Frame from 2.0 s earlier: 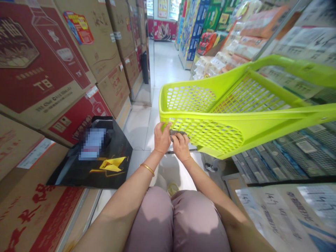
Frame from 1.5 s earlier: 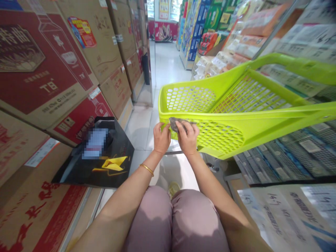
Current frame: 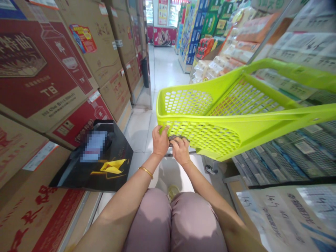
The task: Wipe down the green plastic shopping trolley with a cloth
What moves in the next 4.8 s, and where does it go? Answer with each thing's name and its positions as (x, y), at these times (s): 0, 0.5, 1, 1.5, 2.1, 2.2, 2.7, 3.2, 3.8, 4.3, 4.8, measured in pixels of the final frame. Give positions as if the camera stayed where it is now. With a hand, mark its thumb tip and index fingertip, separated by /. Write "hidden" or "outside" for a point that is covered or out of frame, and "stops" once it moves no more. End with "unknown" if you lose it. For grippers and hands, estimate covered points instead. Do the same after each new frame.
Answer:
green plastic shopping trolley: (225, 115) (225, 116) (225, 116) (224, 117) (219, 115) (219, 115) (217, 115) stops
grey cloth: (176, 139) (186, 122) (188, 127) (186, 128) (183, 134) (186, 127) (179, 135) (178, 136) (181, 129) (177, 136) (179, 124)
left hand: (166, 133)/(167, 127) (163, 134)/(166, 127) (181, 136)/(183, 132) (180, 132)/(181, 131) (173, 131)/(179, 125) (173, 132)/(178, 125) (172, 132)/(177, 126) (171, 131)/(176, 125) (171, 131)/(174, 128) (170, 130)/(175, 125) (171, 131)/(173, 129)
right hand: (174, 144)/(169, 141) (187, 128)/(183, 122) (188, 133)/(184, 127) (182, 133)/(182, 128) (182, 136)/(180, 131) (186, 131)/(185, 124) (175, 141)/(175, 134) (175, 140)/(172, 135) (174, 136)/(173, 131) (173, 141)/(171, 137) (177, 129)/(175, 124)

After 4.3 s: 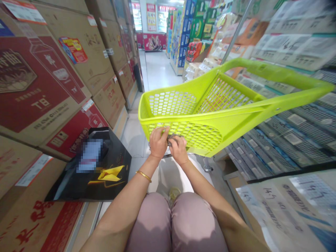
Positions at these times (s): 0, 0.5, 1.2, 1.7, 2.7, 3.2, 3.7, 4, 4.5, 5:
grey cloth: (173, 138) (174, 126) (171, 141) (176, 121) (175, 127) (173, 140) (175, 129) (173, 125) (176, 134) (184, 130)
left hand: (166, 133)/(170, 128) (166, 134)/(169, 131) (166, 133)/(170, 128) (166, 133)/(169, 130) (165, 133)/(169, 129) (165, 133)/(169, 128) (164, 133)/(169, 128) (164, 133)/(168, 131) (160, 134)/(166, 128) (174, 133)/(176, 127)
right hand: (170, 143)/(168, 139) (172, 132)/(170, 126) (168, 146)/(166, 144) (173, 127)/(172, 122) (173, 132)/(171, 127) (170, 144)/(168, 143) (173, 131)/(171, 127) (172, 130)/(170, 126) (176, 140)/(173, 135) (184, 136)/(183, 131)

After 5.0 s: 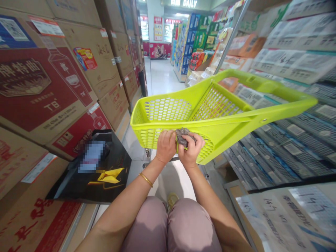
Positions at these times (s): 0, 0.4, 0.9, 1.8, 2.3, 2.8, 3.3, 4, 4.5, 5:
grey cloth: (184, 136) (182, 136) (178, 130) (174, 145) (177, 128) (174, 145) (177, 139) (175, 139) (175, 142) (176, 136)
left hand: (174, 139)/(176, 133) (175, 140)/(176, 133) (173, 138)/(174, 140) (168, 138)/(173, 132) (168, 139)/(172, 135) (168, 139)/(172, 132) (168, 139)/(172, 133) (168, 139)/(172, 134) (169, 139)/(173, 132) (169, 139)/(172, 135)
right hand: (183, 142)/(182, 137) (182, 141)/(180, 137) (175, 135)/(174, 130) (171, 149)/(169, 146) (176, 134)/(175, 129) (171, 149)/(168, 146) (175, 141)/(173, 137) stops

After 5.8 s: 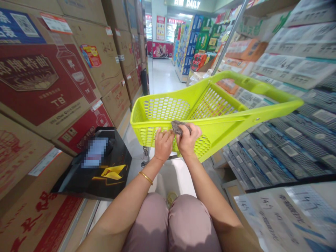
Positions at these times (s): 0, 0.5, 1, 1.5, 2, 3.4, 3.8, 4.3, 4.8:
grey cloth: (179, 127) (179, 143) (182, 122) (180, 119) (181, 118) (188, 133) (188, 130) (179, 136) (177, 146)
left hand: (173, 136)/(175, 136) (175, 136)/(176, 132) (175, 136)/(176, 134) (174, 136)/(176, 133) (170, 137)/(171, 133) (178, 136)/(180, 130) (174, 134)/(177, 129) stops
right hand: (179, 132)/(178, 126) (175, 147)/(173, 144) (181, 128)/(179, 120) (179, 124)/(178, 117) (179, 124)/(179, 117) (187, 140)/(186, 133) (185, 139)/(184, 130) (174, 141)/(173, 137) (173, 150)/(171, 146)

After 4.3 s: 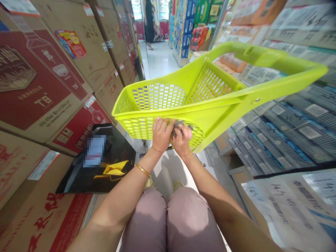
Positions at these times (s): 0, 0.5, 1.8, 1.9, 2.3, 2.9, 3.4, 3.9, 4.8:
grey cloth: (180, 127) (178, 137) (183, 130) (184, 121) (179, 134) (181, 120) (177, 137) (180, 131) (178, 137)
left hand: (172, 126)/(175, 120) (171, 126)/(175, 120) (172, 131)/(177, 123) (172, 133)/(176, 125) (170, 134)/(173, 128) (171, 133)/(172, 129) stops
right hand: (174, 132)/(173, 128) (174, 141)/(171, 138) (178, 133)/(177, 127) (180, 129)/(180, 122) (176, 140)/(174, 136) (178, 127)/(179, 121) (174, 142)/(173, 140) (177, 132)/(176, 129) (175, 142)/(173, 140)

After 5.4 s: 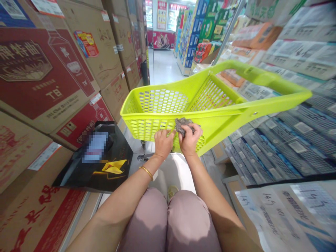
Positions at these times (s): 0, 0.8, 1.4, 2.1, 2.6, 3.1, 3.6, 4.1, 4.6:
green plastic shopping trolley: (196, 114) (196, 114) (197, 113) (196, 113) (197, 113) (196, 111) (194, 111) (192, 109) (192, 109)
grey cloth: (183, 125) (185, 134) (188, 127) (184, 140) (196, 128) (185, 139) (185, 128) (180, 134) (178, 139)
left hand: (173, 135)/(174, 134) (173, 135)/(176, 130) (180, 137)/(182, 132) (176, 138)/(182, 131) (177, 139)/(180, 134) (177, 137)/(179, 132) (174, 134)/(175, 129) stops
right hand: (181, 130)/(181, 126) (183, 138)/(183, 134) (187, 132)/(187, 127) (179, 144)/(179, 142) (193, 134)/(193, 128) (182, 143)/(180, 139) (183, 133)/(183, 129) (175, 138)/(175, 136) (175, 142)/(174, 141)

